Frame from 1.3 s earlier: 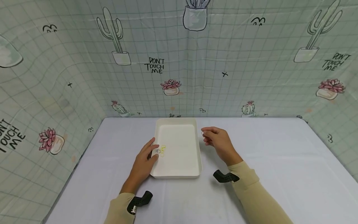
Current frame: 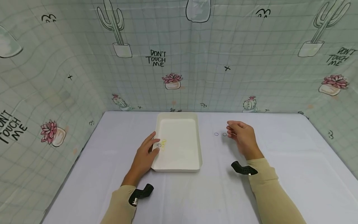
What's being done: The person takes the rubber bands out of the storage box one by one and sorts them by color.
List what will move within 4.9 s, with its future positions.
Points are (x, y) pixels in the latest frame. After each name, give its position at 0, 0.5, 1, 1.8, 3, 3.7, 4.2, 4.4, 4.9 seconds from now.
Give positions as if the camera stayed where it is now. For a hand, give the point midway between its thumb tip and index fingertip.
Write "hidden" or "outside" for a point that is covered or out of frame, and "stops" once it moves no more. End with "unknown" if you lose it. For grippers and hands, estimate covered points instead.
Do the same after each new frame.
blue rubber band: (228, 126) (234, 124) (238, 128) (235, 132) (231, 134) stops
right hand: (228, 123) (235, 122) (239, 126) (236, 128) (232, 132) (234, 132) (236, 130) stops

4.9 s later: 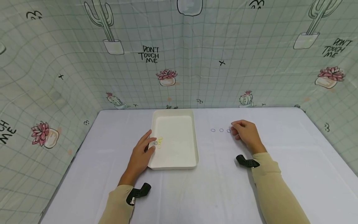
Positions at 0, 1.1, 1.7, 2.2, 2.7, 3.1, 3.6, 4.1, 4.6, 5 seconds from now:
right hand: (233, 124) (228, 121) (218, 123) (206, 126) (196, 122) (189, 121) (181, 122) (171, 124) (162, 133) (156, 139)

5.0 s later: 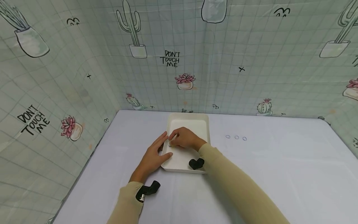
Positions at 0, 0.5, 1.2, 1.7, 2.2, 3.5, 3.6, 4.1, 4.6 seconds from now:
blue rubber band: (170, 145) (170, 145) (170, 146) (175, 140) (177, 131) (192, 130) (195, 131) (208, 133) (220, 133)
right hand: (171, 141) (172, 145) (172, 144) (177, 136) (178, 130) (194, 129) (196, 131) (210, 131) (222, 132)

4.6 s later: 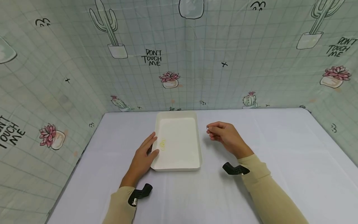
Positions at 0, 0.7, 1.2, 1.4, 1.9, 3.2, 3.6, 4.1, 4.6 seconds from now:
blue rubber band: (208, 129) (229, 123) (239, 127) (239, 128) (239, 130) stops
right hand: (209, 128) (229, 122) (240, 125) (240, 127) (240, 129) (239, 130) (242, 124) (238, 122) (232, 122)

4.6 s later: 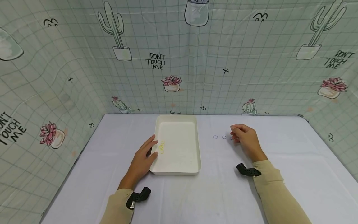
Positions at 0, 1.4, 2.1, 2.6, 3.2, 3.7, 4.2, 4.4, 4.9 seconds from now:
yellow rubber band: (163, 144) (163, 144) (163, 144) (163, 144) (163, 144) (164, 142) (166, 139) (167, 138) (173, 134)
right hand: (232, 127) (201, 127) (171, 131) (165, 137) (165, 140) (167, 141) (167, 137) (168, 135) (174, 133)

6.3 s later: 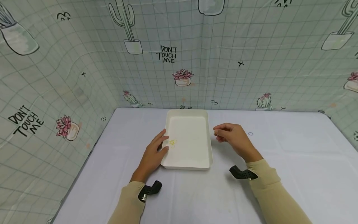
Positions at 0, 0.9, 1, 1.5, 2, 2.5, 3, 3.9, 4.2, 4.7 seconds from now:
yellow rubber band: (214, 131) (228, 136) (228, 136) (227, 139) stops
right hand: (215, 130) (228, 136) (229, 136) (228, 137) (227, 139) (230, 138) (224, 133) (188, 128) (177, 132) (172, 139)

